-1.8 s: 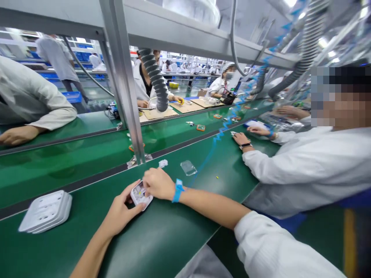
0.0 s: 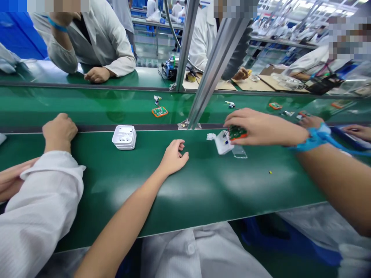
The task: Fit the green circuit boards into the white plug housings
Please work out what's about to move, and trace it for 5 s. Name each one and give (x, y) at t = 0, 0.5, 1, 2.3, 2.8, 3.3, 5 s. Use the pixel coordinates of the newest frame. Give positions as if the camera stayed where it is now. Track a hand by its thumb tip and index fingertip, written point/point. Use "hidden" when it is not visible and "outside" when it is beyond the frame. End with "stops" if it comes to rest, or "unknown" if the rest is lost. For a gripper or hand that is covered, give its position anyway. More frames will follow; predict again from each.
white plug housing: (224, 142) (197, 93) (191, 99) (191, 99) (191, 99) (191, 99) hidden
green circuit board in orange frame: (237, 133) (221, 118) (207, 104) (207, 104) (207, 104) (207, 104) hidden
green circuit board in orange frame: (259, 112) (259, 112) hidden (200, 175) (204, 173) (205, 175) (240, 172)
left hand: (186, 154)/(186, 144) (186, 158)/(190, 153) (187, 155)/(188, 150) (202, 154)/(200, 154) (203, 153)/(200, 163) (205, 154)/(199, 166) unknown
right hand: (228, 140)/(223, 129) (197, 111)/(204, 101) unknown

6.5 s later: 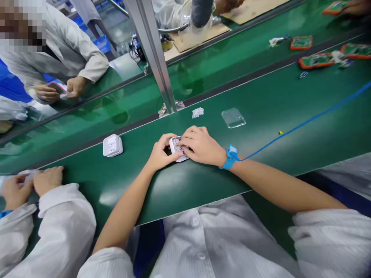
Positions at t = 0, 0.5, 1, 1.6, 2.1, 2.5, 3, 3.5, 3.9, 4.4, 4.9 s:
green circuit board in orange frame: (211, 156) (211, 156) (211, 156) (211, 156) hidden hidden hidden (205, 152) (192, 155) (102, 101) (102, 101)
white plug housing: (179, 148) (181, 147) (181, 146) (179, 147) (181, 145) (182, 144) (178, 144) (180, 145) (171, 140) (111, 97) (111, 97)
green circuit board in orange frame: (301, 42) (301, 42) (301, 42) (301, 42) (301, 42) (301, 42) (301, 42) (301, 42) (301, 42) (301, 42) (204, 80)
left hand: (182, 154)/(177, 137) (183, 169)/(177, 139) (186, 166)/(178, 138) (187, 164)/(178, 138) (183, 163)/(176, 135) (184, 161)/(181, 133) (184, 159)/(182, 131) (181, 157)/(182, 131) (173, 148)/(166, 123) (146, 138)/(140, 135) (148, 136)/(145, 131)
right hand: (184, 145)/(182, 146) (183, 148)/(181, 147) (183, 145)/(184, 149) (181, 146)/(183, 151) (187, 150)/(187, 146) (186, 147)/(187, 143) (185, 145)/(188, 140) (185, 149)/(182, 140) (177, 144)/(178, 135) (128, 117)/(131, 113) (200, 89)/(208, 71)

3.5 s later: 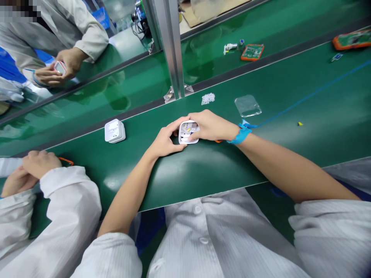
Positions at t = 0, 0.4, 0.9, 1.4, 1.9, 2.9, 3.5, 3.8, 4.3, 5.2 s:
green circuit board in orange frame: (218, 141) (204, 143) (101, 74) (101, 74) (101, 74) (101, 74) hidden hidden hidden hidden
white plug housing: (188, 132) (180, 127) (112, 67) (112, 67) (112, 67) (112, 67) hidden hidden hidden hidden
green circuit board in orange frame: (252, 53) (252, 53) (252, 53) (218, 61) (200, 65) (181, 149) (182, 156) (183, 158) (184, 150) (189, 150)
left hand: (186, 146)/(190, 119) (179, 136)/(172, 109) (150, 124)/(143, 121) (153, 122)/(149, 117) (167, 131)/(182, 121) (189, 137)/(187, 125) (194, 143)/(193, 131) (195, 139)/(194, 133) (185, 128)/(178, 124) (192, 133)/(192, 134)
right hand: (191, 139)/(189, 128) (183, 133)/(185, 123) (130, 100)/(133, 96) (211, 72)/(221, 52) (192, 90)/(194, 50) (188, 131)/(190, 125) (192, 135)/(186, 134) (187, 135)/(189, 127) (193, 125)/(198, 115) (190, 129)/(191, 131)

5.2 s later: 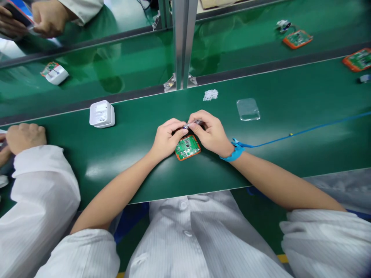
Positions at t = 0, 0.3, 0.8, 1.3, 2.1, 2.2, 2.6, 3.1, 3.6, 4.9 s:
green circuit board in orange frame: (187, 147) (188, 151) (190, 158) (201, 152) stops
white plug housing: (101, 113) (101, 113) (101, 113) (102, 115) (182, 135) (181, 138) (182, 136) (186, 129) stops
left hand: (191, 129)/(189, 129) (190, 132)/(189, 134) (191, 138)/(184, 136) (100, 127)/(101, 99) (176, 120)/(178, 130) (182, 124)/(179, 133) (186, 129)/(181, 130) (194, 154)/(186, 121) (195, 152)/(184, 121) (186, 149)/(184, 118)
right hand: (189, 124)/(189, 126) (187, 128)/(188, 131) (187, 131)/(185, 136) (194, 132)/(200, 131) (191, 133)/(183, 135) (190, 131)/(184, 135) (188, 134)/(186, 132) (187, 131)/(186, 134) (188, 130)/(192, 137) (186, 129)/(185, 118)

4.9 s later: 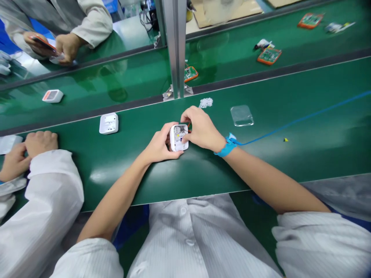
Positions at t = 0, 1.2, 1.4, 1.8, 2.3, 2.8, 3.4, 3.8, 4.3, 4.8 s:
white plug housing: (179, 137) (146, 70) stops
green circuit board in orange frame: (270, 56) (235, 62) (231, 63) (224, 46) (178, 144) (179, 160) (181, 161) (182, 161) (182, 161) (183, 165)
left hand: (183, 154)/(180, 125) (178, 136)/(180, 130) (177, 131)/(178, 128) (177, 130)/(177, 122) (165, 128)/(172, 124) (185, 142)/(182, 141) (183, 135)/(186, 144) (184, 138)/(186, 147) (185, 138)/(184, 150) (187, 141)/(187, 154)
right hand: (183, 135)/(182, 125) (206, 67)/(224, 46) (222, 70)/(230, 61) (213, 57)/(234, 25) (175, 155)/(179, 124) (185, 132)/(187, 125) (187, 133)/(184, 126) (186, 136)/(183, 137) (186, 136)/(184, 138) (186, 140)/(181, 143)

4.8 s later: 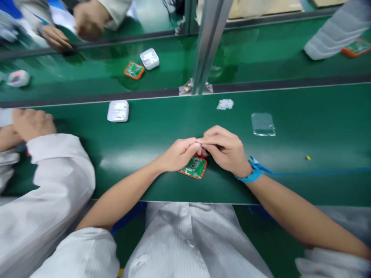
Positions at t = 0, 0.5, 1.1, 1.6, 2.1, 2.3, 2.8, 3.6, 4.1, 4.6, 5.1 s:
green circuit board in orange frame: (194, 167) (197, 164) (211, 160) (213, 164) (213, 164) (213, 164) (213, 164) (213, 164) (213, 164) (233, 148) (261, 126)
white plug housing: (118, 111) (117, 111) (183, 139) (194, 148) (198, 146) (198, 144) (202, 142) (200, 142) (202, 141) (201, 145) (228, 105)
left hand: (205, 144)/(201, 156) (128, 111)/(110, 106) (182, 151)/(181, 121) (195, 144)/(195, 135) (199, 166)/(203, 131) (201, 163)/(202, 130) (203, 161)/(201, 130) (202, 159)/(199, 128) (200, 159)/(199, 128) (196, 155)/(204, 128) (200, 160)/(200, 123)
right hand: (205, 142)/(197, 144) (206, 136)/(203, 135) (211, 139)/(201, 137) (201, 140)/(198, 144) (200, 146)/(200, 142) (197, 149)/(198, 149) (205, 141)/(202, 146) (201, 143)/(199, 147) (208, 141)/(205, 148) (201, 149)/(196, 128) (226, 112)/(231, 102)

